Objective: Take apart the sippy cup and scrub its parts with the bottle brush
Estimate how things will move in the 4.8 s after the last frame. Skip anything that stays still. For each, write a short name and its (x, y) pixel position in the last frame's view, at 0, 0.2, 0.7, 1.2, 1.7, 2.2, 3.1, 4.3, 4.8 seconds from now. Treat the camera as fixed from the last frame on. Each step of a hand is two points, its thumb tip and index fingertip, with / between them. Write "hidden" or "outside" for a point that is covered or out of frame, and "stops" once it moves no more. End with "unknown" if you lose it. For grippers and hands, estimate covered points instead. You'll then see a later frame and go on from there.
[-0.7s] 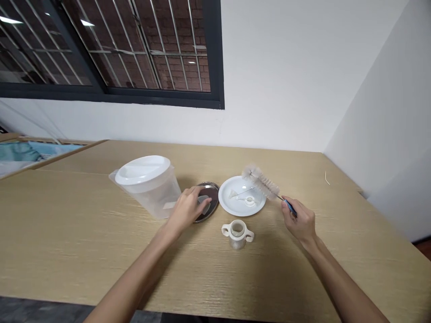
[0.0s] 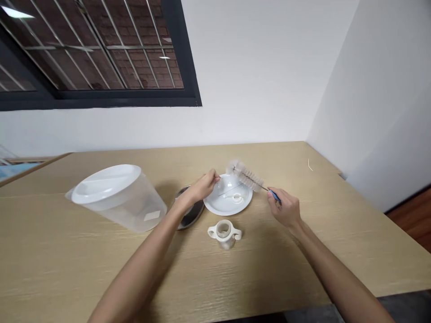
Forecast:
bottle brush with blue handle: (256, 185) (260, 180) (255, 183) (257, 179) (256, 180) (246, 190) (272, 175) (268, 172) (266, 172)
clear silicone nipple: (220, 181) (224, 176) (225, 170) (220, 171) (220, 167) (216, 168) (162, 165) hidden hidden
left hand: (219, 180)/(219, 183) (224, 175)/(221, 171) (224, 168)/(223, 169) (223, 168)/(221, 170) (221, 168)/(220, 167) (212, 165)/(214, 164) (172, 173)/(165, 153) (240, 204)/(241, 200) (239, 199)/(243, 192)
right hand: (271, 194)/(268, 191) (272, 194)/(268, 190) (269, 195)/(265, 187) (269, 196)/(265, 185) (266, 195)/(263, 186) (261, 202)/(256, 193) (279, 191)/(276, 184) stops

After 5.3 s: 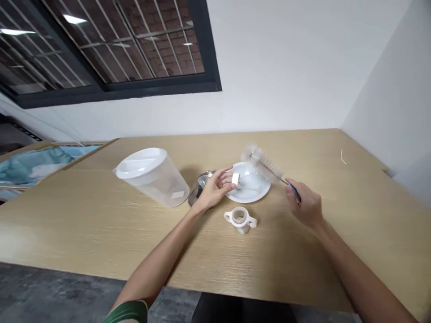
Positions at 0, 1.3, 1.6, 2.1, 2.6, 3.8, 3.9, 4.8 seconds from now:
bottle brush with blue handle: (272, 173) (271, 172) (263, 174) (255, 186) (262, 176) (254, 186) (258, 181) (243, 199)
white screw ring: (235, 179) (209, 177) (216, 177) (220, 180) (222, 183) (214, 174) (213, 175) (205, 171)
left hand: (236, 186)/(234, 168) (208, 172)/(226, 174) (211, 173)/(223, 175) (217, 179)/(226, 179) (217, 184)/(227, 178) (214, 181)/(213, 184) (214, 181)/(212, 186) (202, 173)/(210, 175)
right hand: (288, 189)/(284, 181) (282, 192)/(279, 183) (277, 195)/(273, 186) (275, 197)/(270, 188) (276, 196)/(272, 187) (274, 199)/(269, 190) (274, 199)/(270, 189) (262, 211)/(256, 201)

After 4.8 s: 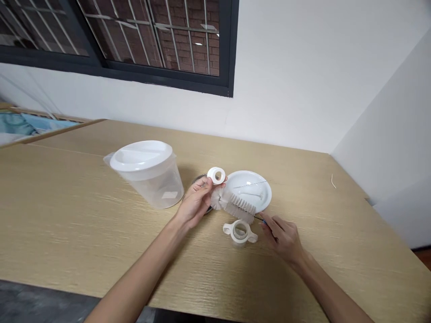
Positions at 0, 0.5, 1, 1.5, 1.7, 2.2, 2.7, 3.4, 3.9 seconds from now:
bottle brush with blue handle: (246, 211) (246, 210) (257, 203) (270, 196) (264, 202) (276, 195) (280, 199) (281, 191) (282, 189)
white screw ring: (216, 176) (217, 176) (219, 179) (225, 187) (228, 187) (225, 193) (230, 197) (210, 193) (212, 197)
left hand: (214, 178)/(218, 181) (216, 179)/(223, 180) (219, 184)/(216, 188) (226, 191)/(222, 195) (228, 195)/(228, 188) (228, 197)/(230, 190) (235, 203)/(235, 196) (211, 198)/(211, 188) (210, 205)/(211, 199)
right hand: (265, 225)/(260, 214) (266, 225)/(261, 216) (274, 219)/(269, 210) (280, 215)/(277, 206) (278, 218)/(273, 209) (284, 212)/(281, 206) (284, 216)/(281, 209) (291, 208)/(289, 202) (293, 207)/(291, 201)

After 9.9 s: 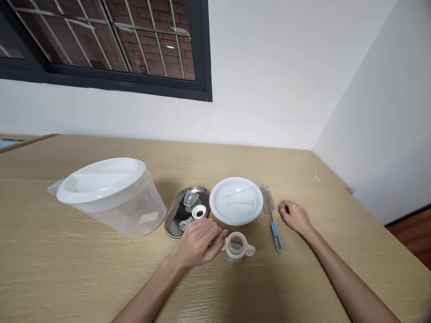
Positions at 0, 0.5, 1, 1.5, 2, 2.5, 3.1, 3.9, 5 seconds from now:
left hand: (223, 231)/(218, 242) (223, 230)/(219, 241) (224, 231)/(218, 242) (219, 237)/(214, 251) (216, 243)/(215, 254) (218, 246)/(216, 256) (215, 254)/(213, 268) unknown

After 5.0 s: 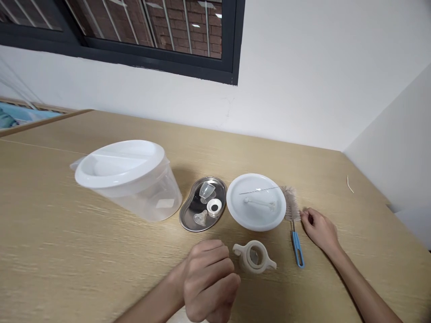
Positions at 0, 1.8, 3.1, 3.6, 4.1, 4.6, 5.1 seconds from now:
right hand: (301, 212)/(306, 222) (300, 213)/(306, 223) (308, 210)/(307, 213) (302, 203)/(301, 207) (302, 205)/(301, 209) (298, 204)/(298, 208) (298, 204)/(297, 207)

